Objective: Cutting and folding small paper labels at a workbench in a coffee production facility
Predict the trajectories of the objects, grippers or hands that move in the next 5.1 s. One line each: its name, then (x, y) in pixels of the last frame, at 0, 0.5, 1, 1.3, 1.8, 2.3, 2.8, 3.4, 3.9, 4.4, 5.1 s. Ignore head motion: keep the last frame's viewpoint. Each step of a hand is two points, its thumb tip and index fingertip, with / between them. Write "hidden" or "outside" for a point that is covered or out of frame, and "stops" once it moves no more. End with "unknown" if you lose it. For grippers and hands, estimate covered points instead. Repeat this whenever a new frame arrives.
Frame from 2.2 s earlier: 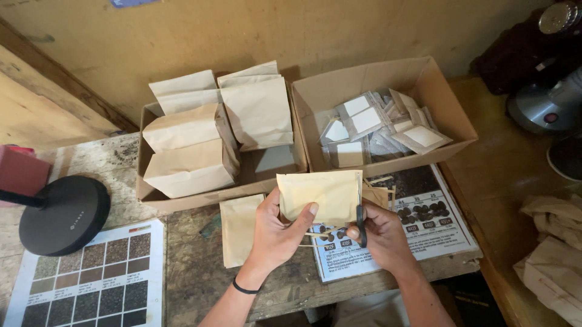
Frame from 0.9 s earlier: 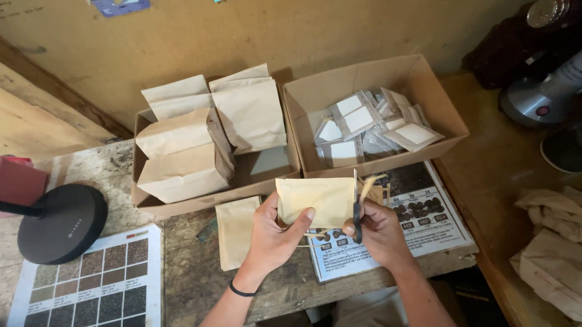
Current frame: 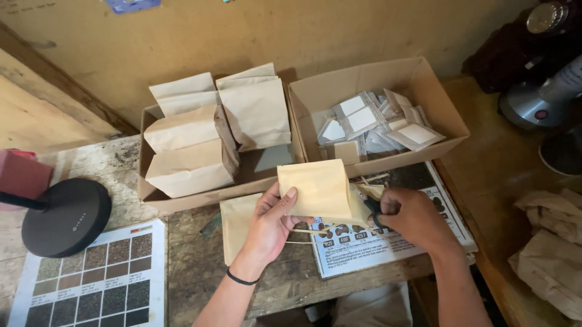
tan paper pouch: (314, 189) (312, 187) (320, 195) (319, 192) (314, 196) (320, 201) (294, 190) (285, 188) (288, 188) (317, 218) (306, 216)
white sachet in clear wrapper: hidden hidden hidden hidden hidden hidden (344, 199) (355, 208) (381, 130) (359, 144) (359, 144)
left hand: (294, 189)/(304, 180) (289, 191)/(300, 185) (293, 190)/(307, 185) (284, 186)/(307, 189) (279, 191)/(302, 196) (286, 197)/(302, 206) (258, 182)/(276, 178) (247, 184)/(265, 174) (249, 187)/(266, 183) (300, 195)/(302, 199) (296, 194)/(299, 197)
right hand: (380, 217)/(386, 211) (378, 191)/(376, 187) (354, 210)/(348, 205) (353, 204)/(345, 189) (344, 205)/(337, 192) (336, 210)/(330, 197) (361, 197)/(357, 191) (357, 200)/(352, 191) (374, 144)/(400, 142) (321, 201)/(326, 210) (319, 207)/(325, 209)

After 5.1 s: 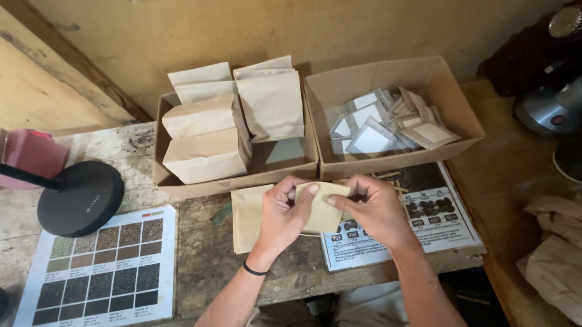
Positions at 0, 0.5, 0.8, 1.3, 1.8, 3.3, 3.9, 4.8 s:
tan paper pouch: (320, 207) (311, 212) (279, 233) (240, 223) (247, 221) (258, 219) stops
green and black scissors: (376, 206) (376, 206) (376, 206) (376, 206) (376, 206) (373, 202) (412, 205) (429, 193)
tan paper pouch: (353, 199) (353, 199) (353, 199) (353, 199) (353, 199) (353, 199) (373, 199) (372, 201)
left hand: (309, 185)/(312, 189) (288, 178)/(289, 205) (256, 197)/(257, 221) (226, 209)/(208, 209) (240, 217)/(247, 211) (281, 229)/(272, 229) (353, 208)/(337, 194) (349, 204)/(357, 204)
right hand: (331, 200)/(337, 202) (327, 188)/(337, 204) (297, 198)/(296, 209) (270, 202)/(272, 199) (261, 220)/(265, 199) (367, 204)/(371, 199) (400, 204)/(402, 193) (416, 184)/(404, 192)

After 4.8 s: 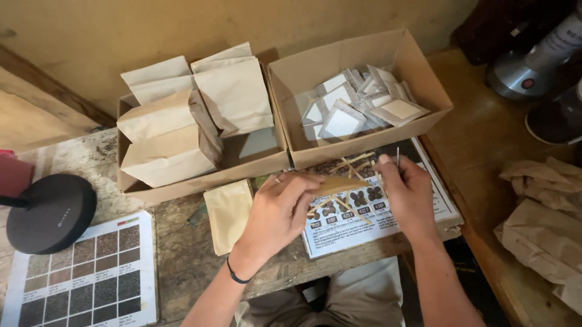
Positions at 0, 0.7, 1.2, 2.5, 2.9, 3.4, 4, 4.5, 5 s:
green and black scissors: (397, 171) (385, 176) (386, 170) (349, 177) (349, 175) (349, 173) (350, 172) (337, 199) (335, 200)
tan paper pouch: (338, 185) (327, 175) (299, 170) (280, 159) (281, 158) (289, 165) (288, 161) (276, 150) (280, 151)
left hand: (312, 191)/(321, 191) (271, 161)/(304, 174) (288, 174)/(285, 175) (259, 158)/(266, 159) (256, 157)/(267, 156) (269, 162)/(276, 163) (274, 165)/(271, 162) (264, 155)/(258, 155) (270, 156)/(263, 158)
right hand: (384, 163)/(374, 172) (347, 179)/(355, 159) (366, 164)/(363, 163) (336, 201)/(347, 191) (334, 195)/(336, 185) (331, 184)/(339, 173) (333, 181)/(340, 174) (327, 219)/(321, 204) (327, 222)/(324, 210)

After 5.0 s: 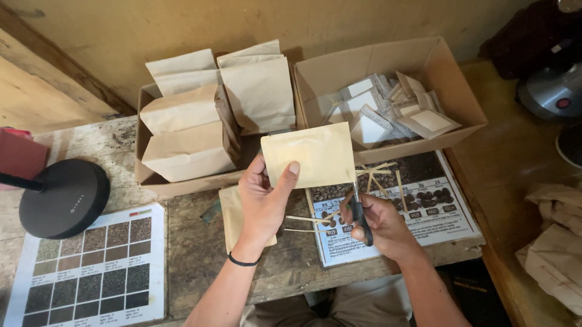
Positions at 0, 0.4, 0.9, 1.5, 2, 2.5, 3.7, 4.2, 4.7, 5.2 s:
right hand: (348, 232)/(345, 219) (349, 231)/(348, 219) (348, 229)/(347, 219) (348, 229)/(345, 219) (349, 229)/(347, 219) (347, 227)/(346, 219) (343, 225)/(350, 226) stops

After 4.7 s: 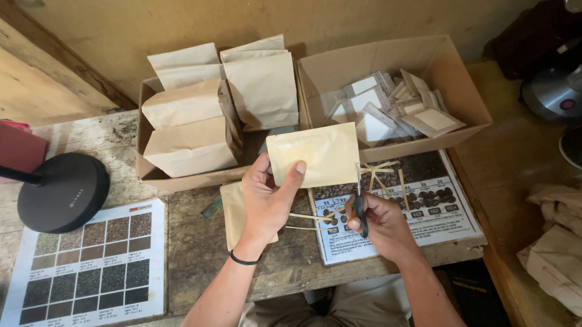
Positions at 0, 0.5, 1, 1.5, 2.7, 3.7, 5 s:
green and black scissors: (360, 204) (361, 203) (361, 202) (362, 201) (363, 199) (365, 197) (368, 196)
tan paper pouch: (313, 155) (314, 157) (315, 157) (317, 161) (320, 164) (323, 167) (326, 172)
left hand: (305, 163)/(294, 164) (307, 162)/(296, 162) (308, 163)/(297, 162) (310, 166)/(300, 162) (312, 167)/(303, 163) (316, 169)/(307, 163) (321, 174)/(311, 167)
right hand: (345, 220)/(351, 223) (345, 218)/(353, 222) (346, 219)/(353, 223) (346, 215)/(350, 219) (348, 214)/(355, 218) (349, 211)/(354, 214) (350, 209)/(357, 213)

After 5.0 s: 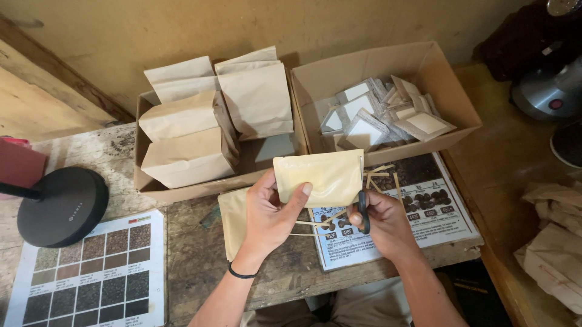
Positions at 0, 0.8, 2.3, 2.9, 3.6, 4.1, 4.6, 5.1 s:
green and black scissors: (363, 201) (366, 199) (372, 201) (363, 213) (376, 218) stops
tan paper pouch: (318, 179) (321, 182) (304, 167) (312, 178) (324, 179) (326, 178) (324, 177) (322, 182)
left hand: (313, 181)/(304, 175) (313, 187)/(306, 179) (287, 174)/(286, 168) (294, 180)/(300, 167) (307, 189)/(314, 170) (306, 188)/(313, 170) (304, 188)/(311, 170) (313, 190)/(314, 173)
right hand: (345, 214)/(353, 219) (347, 213)/(356, 216) (373, 211)/(382, 202) (362, 216)/(369, 212) (353, 195)/(373, 178) (357, 190)/(373, 170) (354, 195)/(368, 175) (354, 199)/(357, 193)

